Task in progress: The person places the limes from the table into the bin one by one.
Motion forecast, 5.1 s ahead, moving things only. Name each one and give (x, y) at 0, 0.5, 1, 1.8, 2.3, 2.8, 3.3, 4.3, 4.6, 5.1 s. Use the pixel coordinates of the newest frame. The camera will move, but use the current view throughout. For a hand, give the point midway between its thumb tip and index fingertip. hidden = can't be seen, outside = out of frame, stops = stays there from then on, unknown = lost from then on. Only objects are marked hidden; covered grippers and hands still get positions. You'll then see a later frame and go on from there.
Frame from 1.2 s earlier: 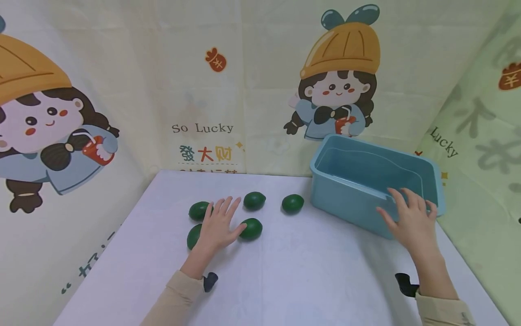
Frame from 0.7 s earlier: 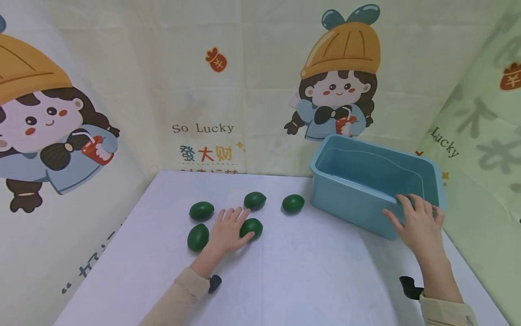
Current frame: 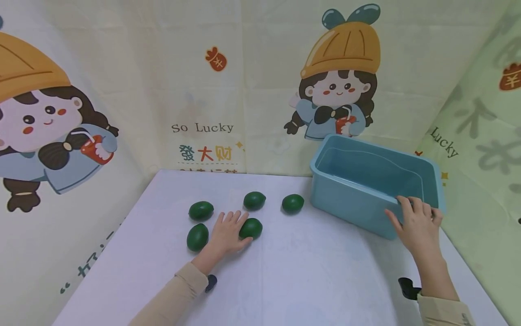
green lime: (251, 229) (251, 229) (251, 229) (251, 228) (252, 227) (259, 223) (266, 214) (284, 198) (289, 193) (296, 182)
left hand: (248, 229) (245, 231) (244, 231) (247, 231) (249, 231) (256, 226) (263, 217) (282, 202) (286, 197) (293, 184)

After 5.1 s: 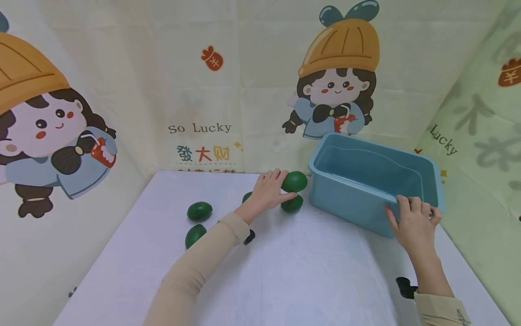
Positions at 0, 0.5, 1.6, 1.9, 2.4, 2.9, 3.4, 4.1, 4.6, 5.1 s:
green lime: (295, 182) (305, 172) (320, 158) (325, 157) (330, 156) (333, 157) (335, 159) hidden hidden hidden
left hand: (292, 184) (302, 175) (319, 159) (323, 158) (328, 158) (332, 157) (335, 159) (336, 158) (334, 159) (329, 158)

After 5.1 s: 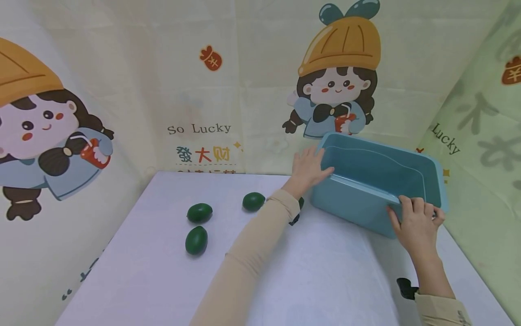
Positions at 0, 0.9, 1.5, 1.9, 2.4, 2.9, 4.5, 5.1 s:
left hand: (330, 158) (319, 162) (316, 167) (311, 172) (306, 180) (298, 190) (289, 204) (289, 206)

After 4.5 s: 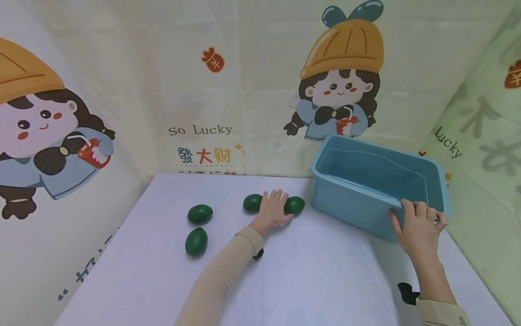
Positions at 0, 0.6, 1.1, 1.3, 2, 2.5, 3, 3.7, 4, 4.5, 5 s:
green lime: (294, 206) (294, 206) (294, 206) (294, 206) (295, 205) (294, 203) (293, 195) (291, 182) (292, 179) (295, 172) (298, 168)
left hand: (290, 206) (290, 208) (290, 208) (291, 208) (291, 208) (291, 206) (289, 198) (288, 185) (289, 182) (292, 175) (296, 171)

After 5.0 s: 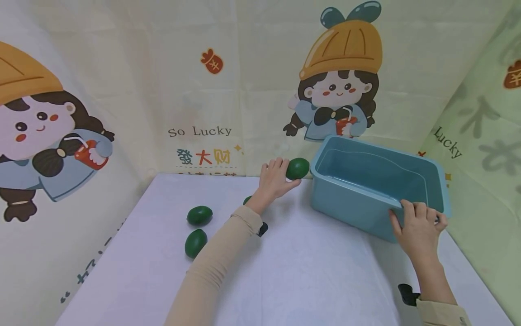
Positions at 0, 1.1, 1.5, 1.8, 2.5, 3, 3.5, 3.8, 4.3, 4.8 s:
green lime: (297, 168) (311, 161) (317, 161) (322, 161) (328, 161) (332, 163) (332, 164) hidden hidden hidden
left hand: (295, 172) (309, 163) (315, 163) (320, 164) (325, 164) (330, 165) (331, 165) (331, 164) (329, 164) (324, 166)

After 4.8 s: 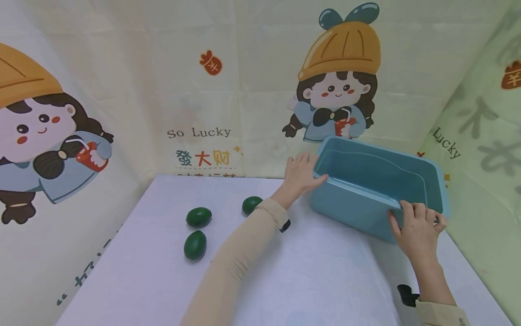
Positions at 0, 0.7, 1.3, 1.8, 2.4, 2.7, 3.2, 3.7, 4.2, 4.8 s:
left hand: (323, 166) (314, 170) (306, 173) (300, 175) (287, 180) (279, 185) (270, 190) (262, 194) (256, 197) (251, 200)

